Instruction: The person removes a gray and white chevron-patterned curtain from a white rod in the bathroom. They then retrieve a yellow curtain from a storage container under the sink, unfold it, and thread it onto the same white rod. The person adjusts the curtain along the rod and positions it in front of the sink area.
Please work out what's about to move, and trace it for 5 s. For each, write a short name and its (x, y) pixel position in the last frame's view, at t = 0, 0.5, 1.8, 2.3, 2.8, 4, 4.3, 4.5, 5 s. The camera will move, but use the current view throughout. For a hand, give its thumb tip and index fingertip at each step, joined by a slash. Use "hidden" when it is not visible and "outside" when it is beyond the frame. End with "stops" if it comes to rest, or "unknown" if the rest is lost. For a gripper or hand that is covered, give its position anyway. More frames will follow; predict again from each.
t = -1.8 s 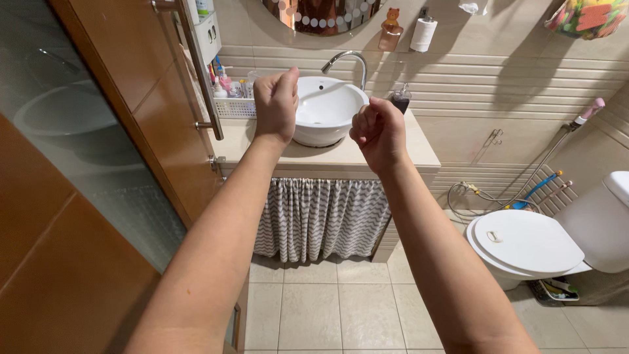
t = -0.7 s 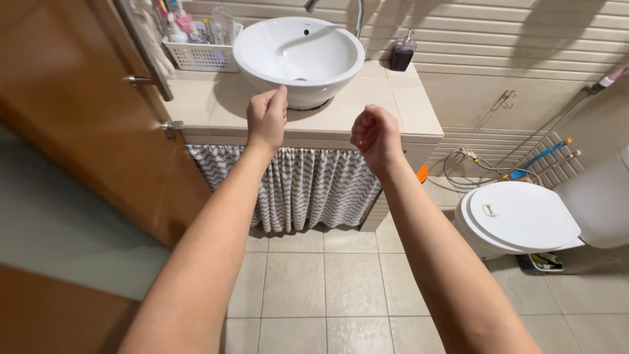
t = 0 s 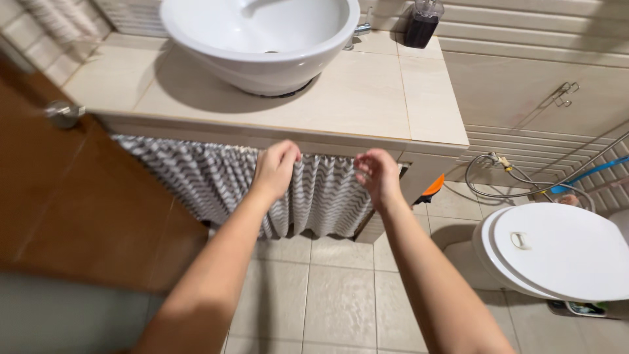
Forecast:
gray and white chevron curtain: (236, 182) (236, 182) (270, 195) (263, 195) (265, 204) hidden hidden hidden hidden
white curtain rod: hidden hidden (268, 160) (266, 161) (291, 183) hidden hidden hidden hidden
left hand: (294, 147)/(295, 155) (322, 174)/(324, 162) (331, 172)/(333, 164) (331, 173)/(331, 165) (344, 185)/(336, 180) outside unknown
right hand: (373, 152)/(369, 156) (370, 170)/(384, 167) (372, 168)/(362, 169) (381, 165)/(373, 170) (409, 179)/(386, 179) unknown

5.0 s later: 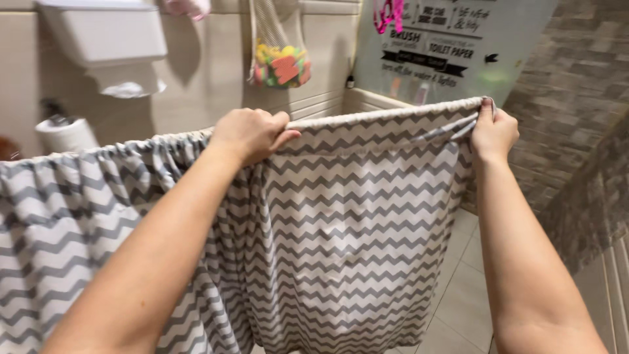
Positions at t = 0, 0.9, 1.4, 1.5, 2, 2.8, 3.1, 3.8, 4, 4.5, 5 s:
gray and white chevron curtain: (265, 241) (325, 168) (314, 176) (309, 180) (311, 192) (314, 191) (311, 192) (320, 184) (320, 191) (319, 197) (316, 185)
white curtain rod: (241, 131) (350, 81) (335, 76) (331, 75) (329, 94) (332, 96) (329, 94) (340, 90) (310, 106) (322, 113) (319, 96)
left hand: (297, 135)/(273, 128) (309, 90)/(285, 92) (314, 82)/(285, 91) (301, 77)/(271, 88) (279, 93)/(253, 102) (319, 99)/(289, 108) (322, 102)/(290, 107) (308, 106)/(275, 105) (297, 109)/(264, 109) (334, 124)/(308, 119) (332, 114)/(299, 112)
right hand: (483, 97)/(479, 111) (422, 109)/(445, 109) (460, 109)/(463, 107) (491, 108)/(491, 105) (543, 115)/(538, 110) (443, 122)/(453, 115) (496, 120)/(492, 109) (560, 107)/(558, 98) (532, 101)/(528, 100) (486, 133)/(480, 120) (463, 118)/(462, 119)

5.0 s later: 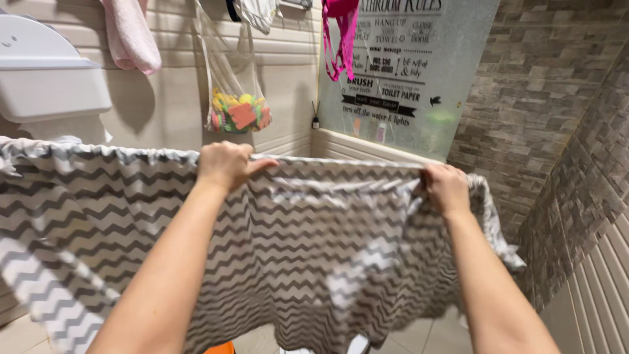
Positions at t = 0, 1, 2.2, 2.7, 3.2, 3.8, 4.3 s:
gray and white chevron curtain: (265, 241) (342, 250) (315, 275) (315, 272) (310, 241) (318, 257) (329, 256)
white curtain rod: (241, 157) (350, 178) (210, 183) (158, 197) (199, 199) (202, 200) (218, 191)
left hand: (281, 164)/(247, 161) (212, 135)/(207, 131) (210, 159)/(197, 169) (140, 182)/(135, 193) (177, 186)/(164, 198) (182, 185)/(170, 196) (214, 183)/(187, 192)
right hand: (421, 166)/(420, 167) (360, 188)/(376, 186) (451, 187)/(473, 179) (558, 223)/(548, 222) (442, 177)/(444, 177) (458, 174)/(460, 179) (467, 158)/(460, 165)

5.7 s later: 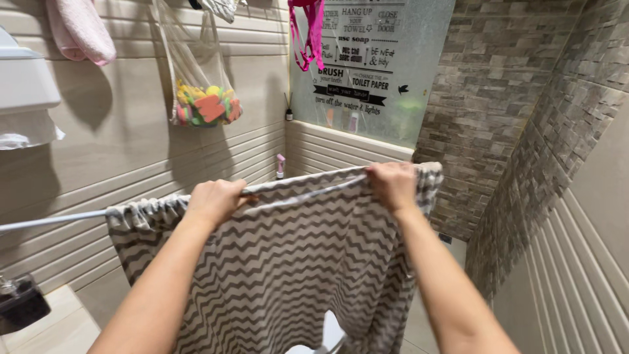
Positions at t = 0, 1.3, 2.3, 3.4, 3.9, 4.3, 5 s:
gray and white chevron curtain: (290, 261) (286, 266) (272, 271) (305, 284) (316, 282) (322, 277) (358, 251)
white curtain rod: (187, 202) (190, 212) (170, 201) (167, 260) (167, 227) (164, 217) (165, 214)
left hand: (257, 200)/(240, 195) (321, 190)/(298, 189) (294, 200)/(270, 196) (330, 211)/(324, 187) (211, 221)/(189, 231) (198, 218)/(167, 223) (212, 207)/(180, 216)
right hand: (366, 169)/(371, 174) (396, 139)/(395, 150) (352, 187)/(351, 180) (381, 178)/(381, 195) (388, 184)/(392, 194) (413, 176)/(419, 186) (400, 171)/(396, 172)

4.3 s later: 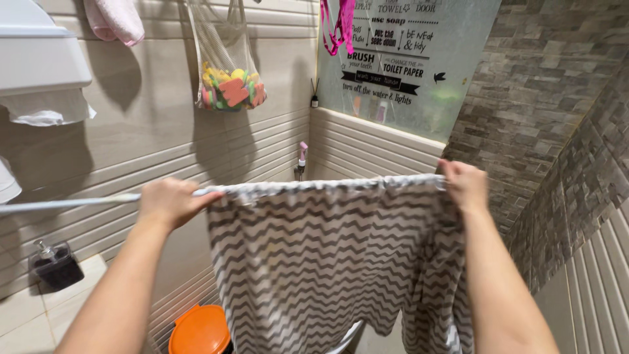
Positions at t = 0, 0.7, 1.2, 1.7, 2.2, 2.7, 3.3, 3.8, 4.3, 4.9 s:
gray and white chevron curtain: (339, 261) (378, 237) (364, 230) (404, 234) (387, 249) (361, 243) (336, 257) (347, 267) stops
white curtain rod: (187, 194) (189, 192) (175, 190) (150, 203) (176, 193) (175, 184) (217, 179) (294, 162) (355, 180) (370, 193)
left hand: (220, 196)/(190, 200) (234, 186)/(202, 194) (222, 187)/(188, 195) (169, 202)/(135, 216) (201, 193)/(168, 204) (196, 186)/(166, 196) (236, 175)/(214, 185) (318, 166)/(307, 164) (347, 183)/(353, 179) (367, 194)/(370, 192)
right hand: (444, 162)/(450, 173) (430, 157)/(426, 157) (419, 143)/(416, 153) (498, 160)/(489, 154) (379, 155)/(378, 154) (394, 139)/(392, 141) (362, 158)/(360, 167) (374, 172)/(378, 156) (408, 198)/(408, 196) (400, 203)/(397, 199)

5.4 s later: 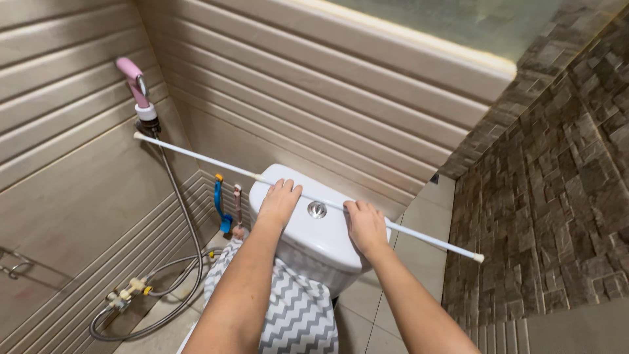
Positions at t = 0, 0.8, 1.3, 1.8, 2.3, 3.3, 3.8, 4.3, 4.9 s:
white curtain rod: (305, 195) outside outside outside outside hidden hidden hidden hidden
left hand: (291, 199)/(298, 188) outside unknown
right hand: (348, 214)/(345, 206) (297, 76)/(303, 65) unknown

